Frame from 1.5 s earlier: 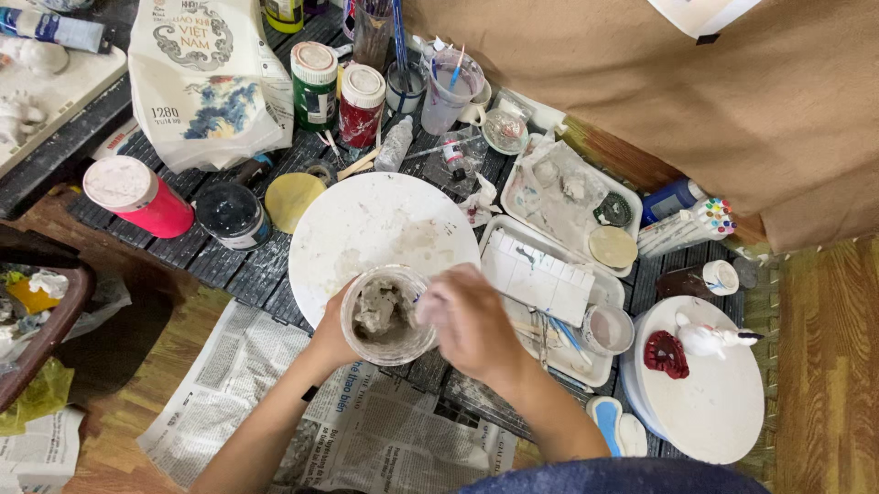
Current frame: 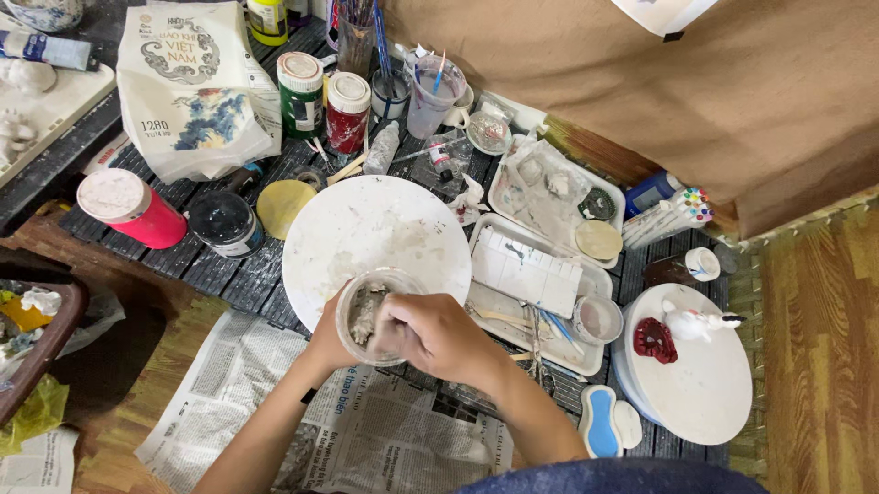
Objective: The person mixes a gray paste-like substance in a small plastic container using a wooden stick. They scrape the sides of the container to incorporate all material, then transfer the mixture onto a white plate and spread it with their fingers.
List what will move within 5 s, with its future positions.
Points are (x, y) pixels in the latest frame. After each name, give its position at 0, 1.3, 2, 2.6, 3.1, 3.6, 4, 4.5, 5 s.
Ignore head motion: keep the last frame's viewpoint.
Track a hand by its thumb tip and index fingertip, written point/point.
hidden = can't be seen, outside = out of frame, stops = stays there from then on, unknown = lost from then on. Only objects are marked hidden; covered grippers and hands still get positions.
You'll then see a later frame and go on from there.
clear plastic cup of gray paste: (379, 317) (378, 322) (390, 320) (391, 318) (388, 320) (392, 316) (389, 317) (389, 318) (400, 320)
wooden mixing stick: hidden hidden (396, 312) (413, 310) (407, 324) (416, 320) hidden hidden hidden
right hand: (400, 327)/(393, 326) (373, 329)/(381, 318) (426, 301)/(412, 304) (467, 294)/(461, 285) (440, 302)/(423, 311) (444, 324)/(435, 333) (418, 320)/(415, 326) (390, 335)/(400, 348) (418, 317)/(425, 328)

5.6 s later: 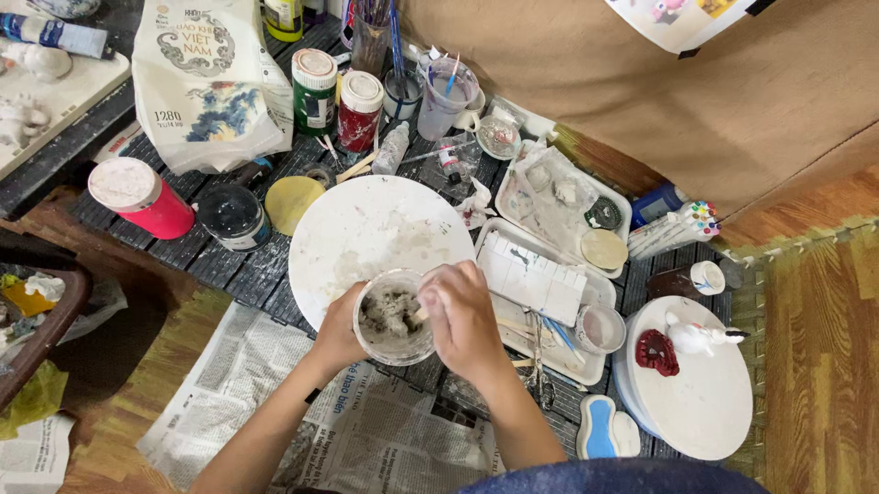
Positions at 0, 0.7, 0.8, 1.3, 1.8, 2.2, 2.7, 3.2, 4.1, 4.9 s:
clear plastic cup of gray paste: (397, 317) (383, 327) (384, 330) (386, 327) (394, 325) (378, 336) (406, 326) (391, 326) (398, 372) (371, 349)
wooden mixing stick: (420, 314) hidden hidden hidden (402, 309) (397, 333) (392, 361) (396, 375) (405, 404) (507, 355)
left hand: (400, 339)/(385, 293) (399, 349)/(392, 289) (398, 353)/(392, 292) (397, 343)/(388, 288) (396, 345)/(390, 291) (397, 340)/(390, 292) (400, 366)/(398, 300) (392, 365)/(389, 294) (388, 404)/(404, 323) (379, 367)/(366, 313)
right hand: (429, 292)/(428, 306) (395, 317)/(399, 321) (397, 289)/(403, 292) (404, 301)/(403, 310) (457, 293)/(443, 308) (362, 329)/(369, 328) (431, 329)/(427, 340) (419, 332)/(419, 349) (442, 369)/(430, 381) (585, 384)/(555, 369)

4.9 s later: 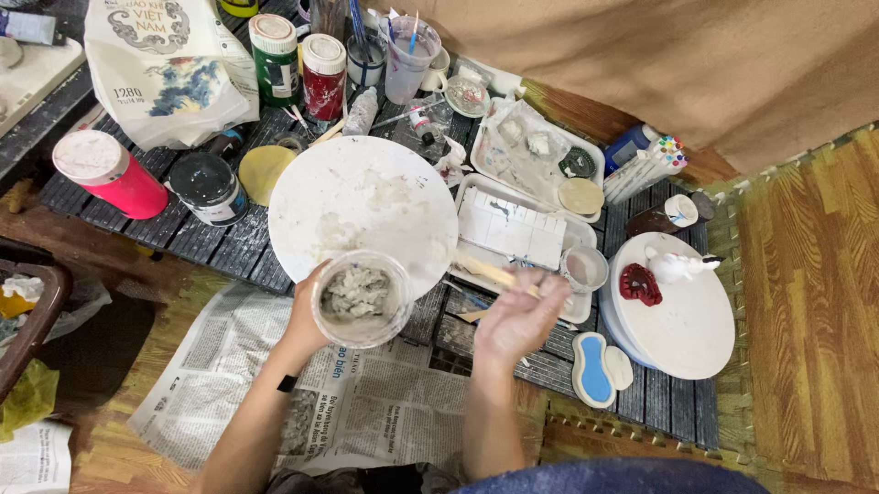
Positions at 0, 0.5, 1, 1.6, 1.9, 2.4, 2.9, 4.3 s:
clear plastic cup of gray paste: (361, 299) (385, 312) (395, 304) (393, 310) (396, 310) (377, 274) (389, 285) (381, 278)
wooden mixing stick: (492, 272) (419, 219) (419, 219) (419, 219) (419, 219) (419, 219) (419, 219) (438, 234)
left hand: (371, 316)/(352, 266) (381, 350)/(372, 281) (394, 328)/(382, 278) (389, 325)/(377, 290) (391, 334)/(378, 288) (399, 337)/(378, 293) (397, 337)/(386, 296) (396, 313)/(359, 254)
right hand: (567, 295)/(538, 287) (412, 286)/(413, 263) (352, 331)/(384, 277) (369, 317)/(410, 268) (383, 318)/(423, 266) (383, 338)/(404, 283) (376, 347)/(392, 299) (452, 252)/(458, 247)

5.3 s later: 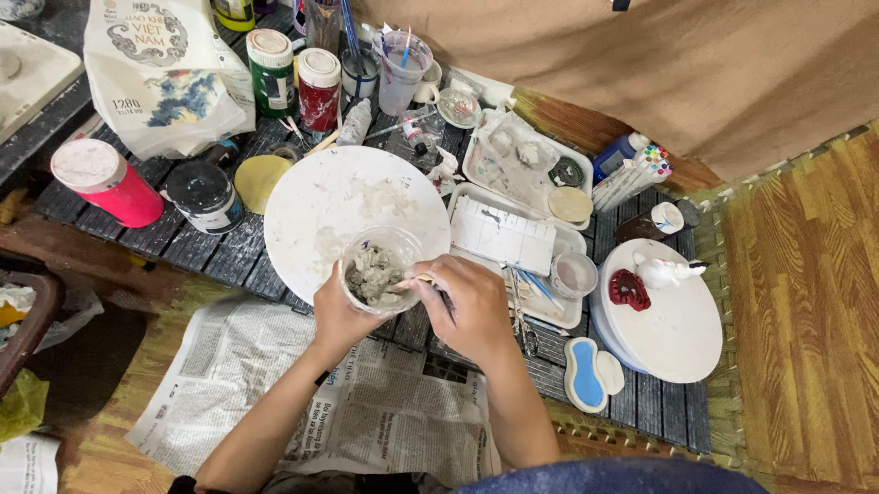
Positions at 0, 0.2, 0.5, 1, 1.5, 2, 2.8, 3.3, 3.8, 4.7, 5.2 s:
clear plastic cup of gray paste: (382, 272) (385, 278) (382, 278) (385, 277) (382, 274) (382, 280) (381, 277) (378, 276) (382, 286) (390, 288) (392, 298)
wooden mixing stick: (409, 283) (426, 268) (401, 262) (405, 264) (398, 284) (418, 261) (399, 267) hidden hidden (397, 297) (413, 301)
left hand: (402, 301)/(362, 254) (400, 304)/(365, 263) (398, 306)/(364, 263) (398, 308)/(363, 263) (398, 305)/(362, 262) (396, 306)/(361, 261) (396, 308)/(359, 263) (394, 307)/(359, 261) (392, 310)/(364, 265) (386, 306)/(365, 264) (392, 308)/(373, 277)
right hand: (418, 278)/(416, 272) (447, 261)/(442, 257) (411, 256)/(410, 251) (433, 256)/(428, 253) (419, 264)/(415, 266) (450, 251)/(444, 247) (419, 251)/(412, 253) (380, 286)/(381, 293) (398, 288)/(396, 290) (410, 297)/(409, 300) (438, 298)/(429, 305)

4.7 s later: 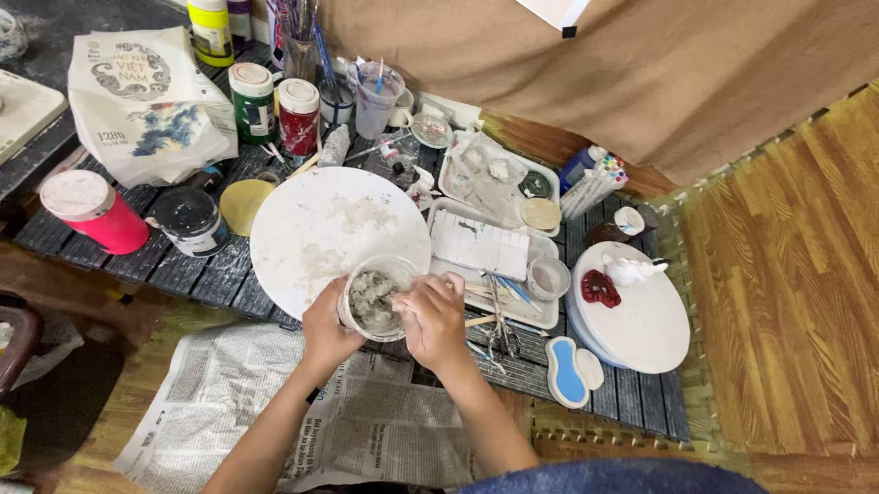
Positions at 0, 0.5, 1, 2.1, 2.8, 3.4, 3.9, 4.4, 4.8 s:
clear plastic cup of gray paste: (379, 298) (381, 308) (378, 322) (383, 307) (376, 312) (381, 309) (386, 316) (371, 287) (382, 305)
wooden mixing stick: (389, 299) (403, 302) (388, 318) (398, 292) (387, 301) (389, 290) (404, 303) (406, 276) (399, 279)
left hand: (377, 315)/(354, 275) (382, 317)/(363, 288) (386, 328)/(362, 287) (396, 339)/(384, 277) (394, 340)/(380, 285) (394, 344)/(379, 283) (397, 350)/(379, 287) (377, 291)/(355, 254) (375, 292)/(355, 265)
right hand: (400, 300)/(399, 304) (427, 299)/(419, 307) (392, 301)/(391, 308) (415, 283)/(412, 289) (387, 300)/(385, 297) (414, 275)/(409, 279) (428, 281)/(419, 286) (437, 272)/(434, 277) (407, 272)/(407, 279)

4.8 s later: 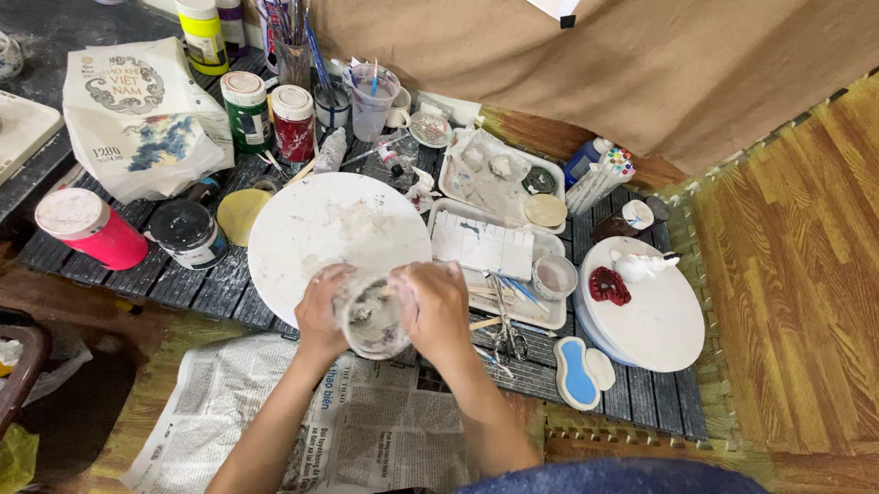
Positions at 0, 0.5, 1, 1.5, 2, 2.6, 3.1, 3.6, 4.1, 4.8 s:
clear plastic cup of gray paste: (375, 314) (358, 306) (375, 321) (341, 288) (326, 275) (331, 275) (386, 286) (400, 290) (402, 306) (366, 293)
wooden mixing stick: (389, 289) (382, 292) (393, 303) hidden hidden (346, 262) (396, 284) (441, 265) (419, 292) (381, 292)
left hand: (368, 301)/(346, 274) (359, 298)/(337, 274) (360, 304)/(336, 285) (366, 306)/(327, 269) (357, 301)/(316, 264) (365, 310)/(342, 275) (401, 330)/(392, 272) (405, 301)/(383, 254) (406, 308)/(389, 266) (385, 292)/(374, 254)
right hand: (397, 282)/(397, 288) (389, 290)/(388, 294) (424, 304)/(414, 307) (352, 283)/(354, 282) (315, 263)/(320, 261) (369, 245)/(365, 244) (414, 272)/(409, 266) (453, 268)/(452, 265) (439, 294)/(442, 298) (369, 295)/(374, 283)

